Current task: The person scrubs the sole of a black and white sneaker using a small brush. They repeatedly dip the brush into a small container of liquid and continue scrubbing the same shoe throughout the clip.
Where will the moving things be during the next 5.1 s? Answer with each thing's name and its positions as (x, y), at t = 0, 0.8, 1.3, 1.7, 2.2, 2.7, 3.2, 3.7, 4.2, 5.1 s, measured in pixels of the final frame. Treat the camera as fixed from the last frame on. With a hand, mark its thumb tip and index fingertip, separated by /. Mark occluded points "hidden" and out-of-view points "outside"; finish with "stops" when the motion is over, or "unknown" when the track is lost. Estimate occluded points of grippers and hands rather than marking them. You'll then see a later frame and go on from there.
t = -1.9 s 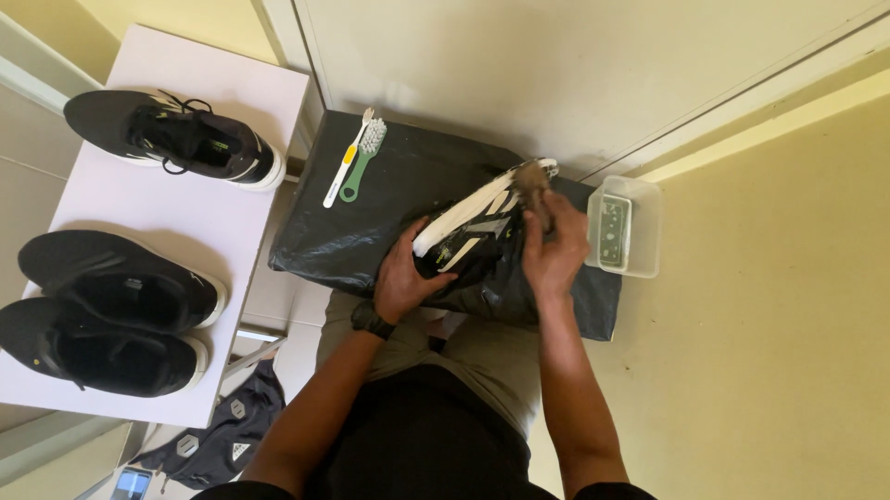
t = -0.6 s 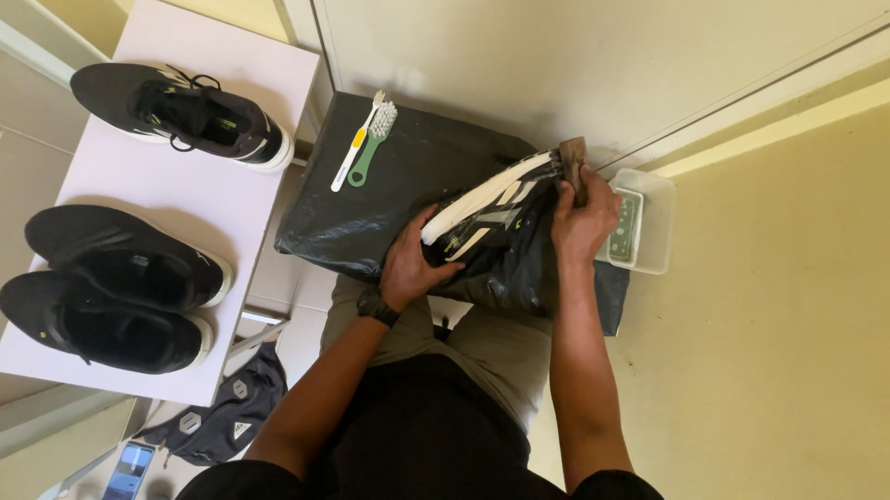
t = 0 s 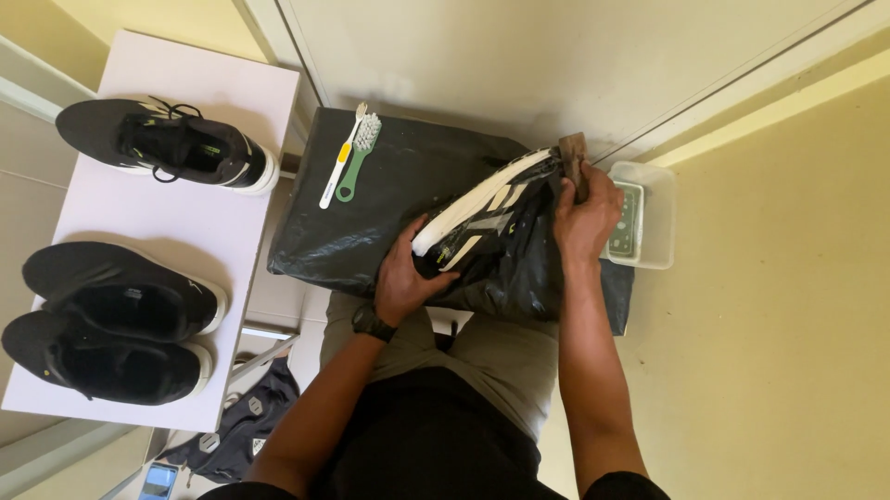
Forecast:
small brown scrub brush: (574, 162) (429, 235) (523, 175) (571, 158) (539, 183) (437, 231) (532, 178) (583, 166) (426, 258) (537, 162)
right hand: (566, 183)/(582, 167) (438, 254)/(440, 239) (519, 192)/(531, 180) (560, 176)/(577, 164) (534, 201)/(549, 184) (456, 242)/(449, 237) (530, 190)/(541, 180) (573, 184)/(590, 171) (445, 264)/(436, 259) (537, 180)/(546, 165)

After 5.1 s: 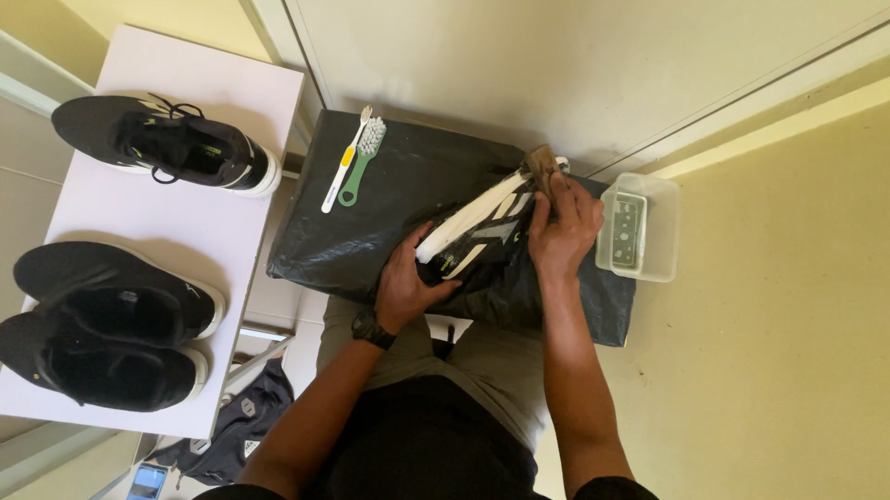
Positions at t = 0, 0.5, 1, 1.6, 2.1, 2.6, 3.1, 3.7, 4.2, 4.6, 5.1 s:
small brown scrub brush: (544, 172) (583, 164) (491, 214) (491, 203) (574, 170) (590, 170) (445, 245) (451, 233) (529, 181) (572, 165) (555, 202)
right hand: (543, 190)/(552, 176) (573, 180)/(588, 167) (494, 238)/(503, 220) (496, 224)/(499, 216) (566, 185)/(580, 175) (580, 184)/(598, 172) (455, 265)/(454, 244) (461, 250)/(461, 240) (529, 201)/(537, 185) (562, 185)/(579, 169) (545, 218)/(562, 206)

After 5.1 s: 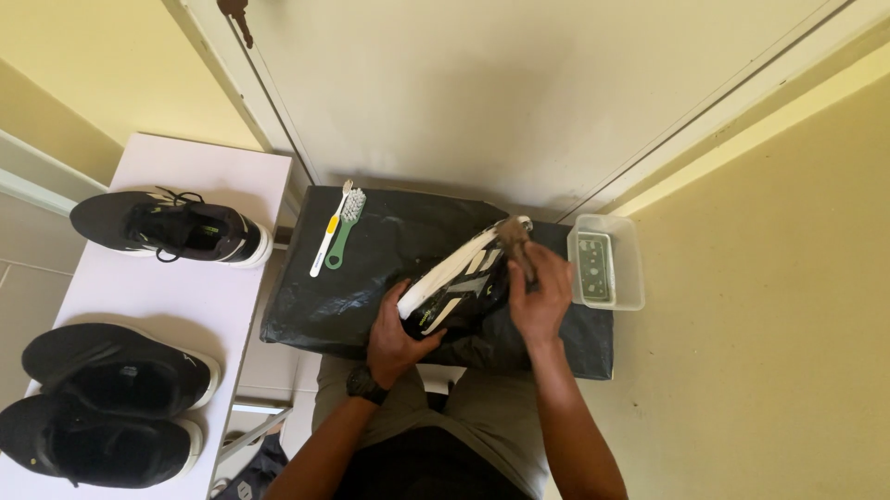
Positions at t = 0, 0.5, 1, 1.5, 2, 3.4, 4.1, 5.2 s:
small brown scrub brush: (517, 246) (409, 299) (476, 245) (542, 222) (547, 223) (527, 228) (542, 228) (460, 258)
right hand: (510, 261)/(523, 248) (422, 316)/(416, 302) (481, 266)/(483, 254) (535, 236)/(547, 224) (541, 237)/(555, 223) (518, 242)/(530, 234) (536, 243)/(550, 230) (465, 277)/(467, 265)

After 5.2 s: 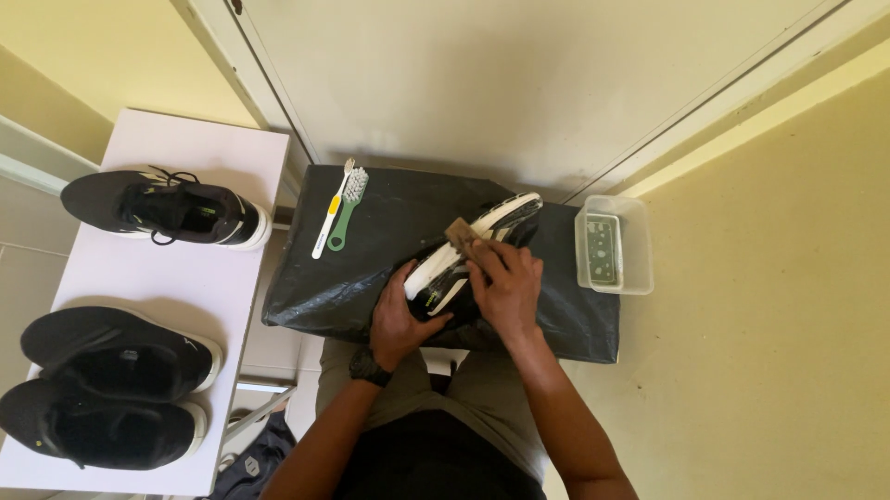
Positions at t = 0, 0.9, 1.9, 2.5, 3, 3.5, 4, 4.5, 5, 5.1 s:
small brown scrub brush: (466, 240) (553, 201) (424, 281) (522, 215) (554, 206) (442, 276) (444, 273) (532, 216) (557, 207) (557, 208)
black and white striped sneaker: (466, 258) (472, 257) (480, 244) (467, 259) (473, 255) (481, 245) (481, 246) (470, 258) stops
right hand: (471, 260)/(473, 248) (545, 217)/(558, 206) (430, 300)/(432, 288) (512, 230)/(528, 222) (544, 222)/(561, 213) (444, 297)/(453, 282) (449, 294)/(456, 281) (523, 231)/(539, 225) (546, 223)/(563, 214) (547, 223)/(564, 214)

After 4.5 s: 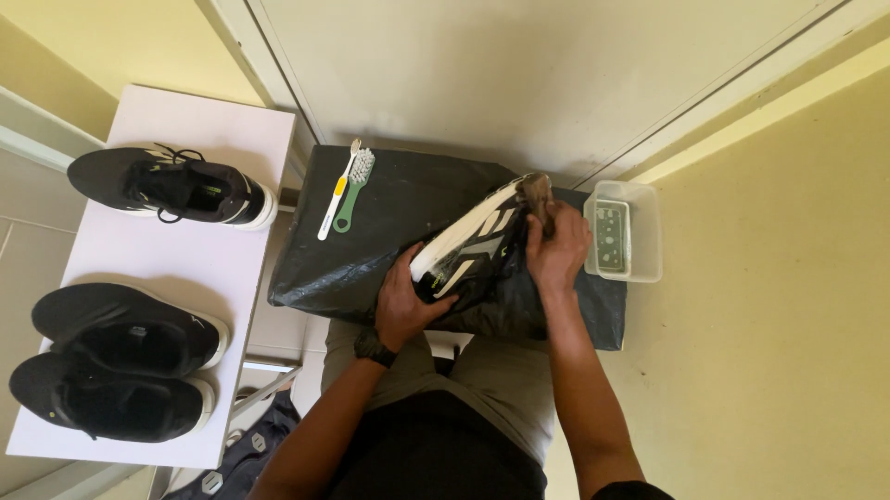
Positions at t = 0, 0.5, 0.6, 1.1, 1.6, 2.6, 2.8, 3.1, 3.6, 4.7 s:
small brown scrub brush: (540, 200) (565, 191) (564, 192) (422, 263) (435, 250) (564, 185) (565, 186) (547, 196) (423, 268) (562, 185)
black and white striped sneaker: (476, 242) (477, 239) (478, 240) (484, 228) (487, 227) (478, 238) (479, 238) (476, 240) (484, 231) (478, 239)
right hand: (529, 215)/(546, 209) (553, 208)/(570, 199) (554, 207)/(572, 198) (427, 286)/(432, 270) (437, 269)/(443, 257) (552, 199)/(568, 193) (555, 199)/(571, 194) (538, 212)/(553, 205) (429, 287)/(431, 275) (552, 202)/(567, 194)

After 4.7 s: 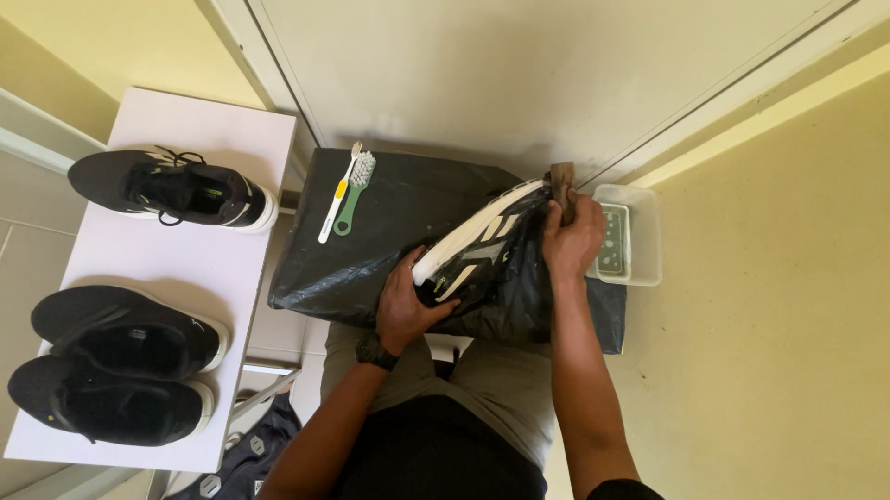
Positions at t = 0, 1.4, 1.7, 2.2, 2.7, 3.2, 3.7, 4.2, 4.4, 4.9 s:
small brown scrub brush: (563, 189) (480, 230) (534, 204) (563, 192) (522, 223) (435, 265) (530, 205) (563, 188) (565, 187) (537, 207)
right hand: (553, 206)/(568, 198) (478, 249)/(488, 243) (525, 216)/(539, 211) (553, 207)/(569, 201) (515, 240)/(529, 232) (439, 285)/(444, 272) (521, 216)/(536, 209) (552, 205)/(569, 198) (555, 204)/(572, 196) (528, 223)/(544, 214)

